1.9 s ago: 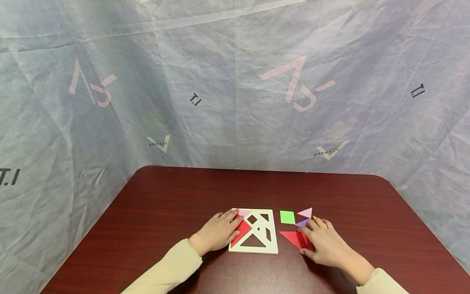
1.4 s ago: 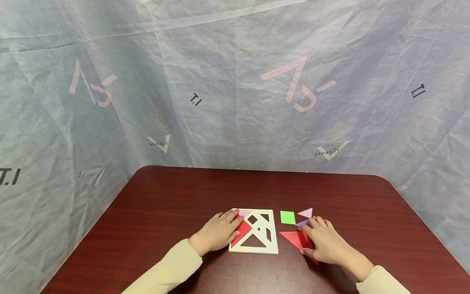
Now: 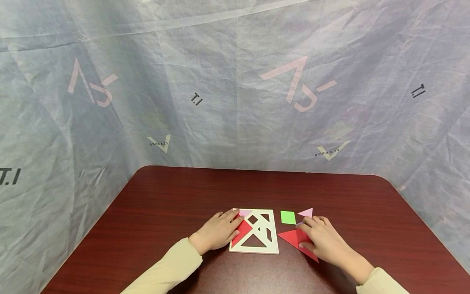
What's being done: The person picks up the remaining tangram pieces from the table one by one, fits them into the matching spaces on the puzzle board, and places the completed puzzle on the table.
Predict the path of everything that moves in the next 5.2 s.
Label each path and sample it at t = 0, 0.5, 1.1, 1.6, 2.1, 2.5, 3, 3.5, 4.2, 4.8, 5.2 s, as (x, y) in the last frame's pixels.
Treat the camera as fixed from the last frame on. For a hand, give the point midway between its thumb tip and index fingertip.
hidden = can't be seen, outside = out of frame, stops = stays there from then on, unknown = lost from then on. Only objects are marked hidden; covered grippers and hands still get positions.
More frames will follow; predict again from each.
large red triangle tangram piece: (299, 241) (300, 242) (301, 242) (299, 237) (292, 234) (286, 233) (273, 236) (263, 237) (254, 240) stops
right hand: (299, 238) (301, 232) (303, 232) (303, 228) (298, 226) (289, 224) (275, 226) (265, 228) (256, 231) (253, 232) (251, 232)

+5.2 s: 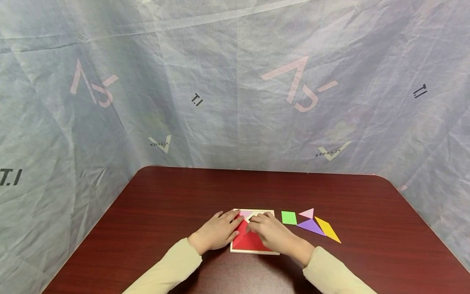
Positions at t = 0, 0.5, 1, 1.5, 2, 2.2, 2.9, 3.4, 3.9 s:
right hand: (251, 233) (251, 234) (252, 235) (253, 235) (255, 236) (255, 238) (255, 241) (259, 244) (258, 245)

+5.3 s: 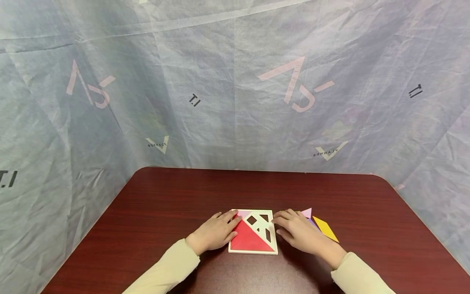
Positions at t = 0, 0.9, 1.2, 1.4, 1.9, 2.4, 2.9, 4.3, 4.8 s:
right hand: (276, 227) (305, 221) (314, 223) (318, 224) (322, 228) stops

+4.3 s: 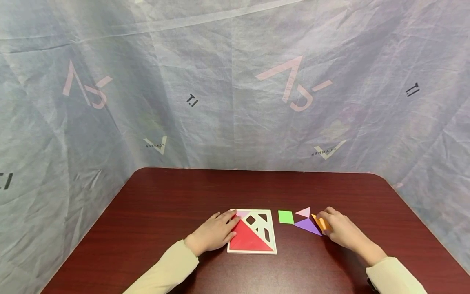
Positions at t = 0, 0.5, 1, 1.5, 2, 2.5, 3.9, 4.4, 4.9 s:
yellow-orange parallelogram tangram piece: (322, 225) (323, 225) (323, 225) (324, 226) (322, 228) (322, 229) (309, 220) (297, 219) (288, 222)
right hand: (322, 226) (323, 226) (322, 227) (322, 229) (322, 226) (321, 225) (308, 218) (299, 218) (288, 219)

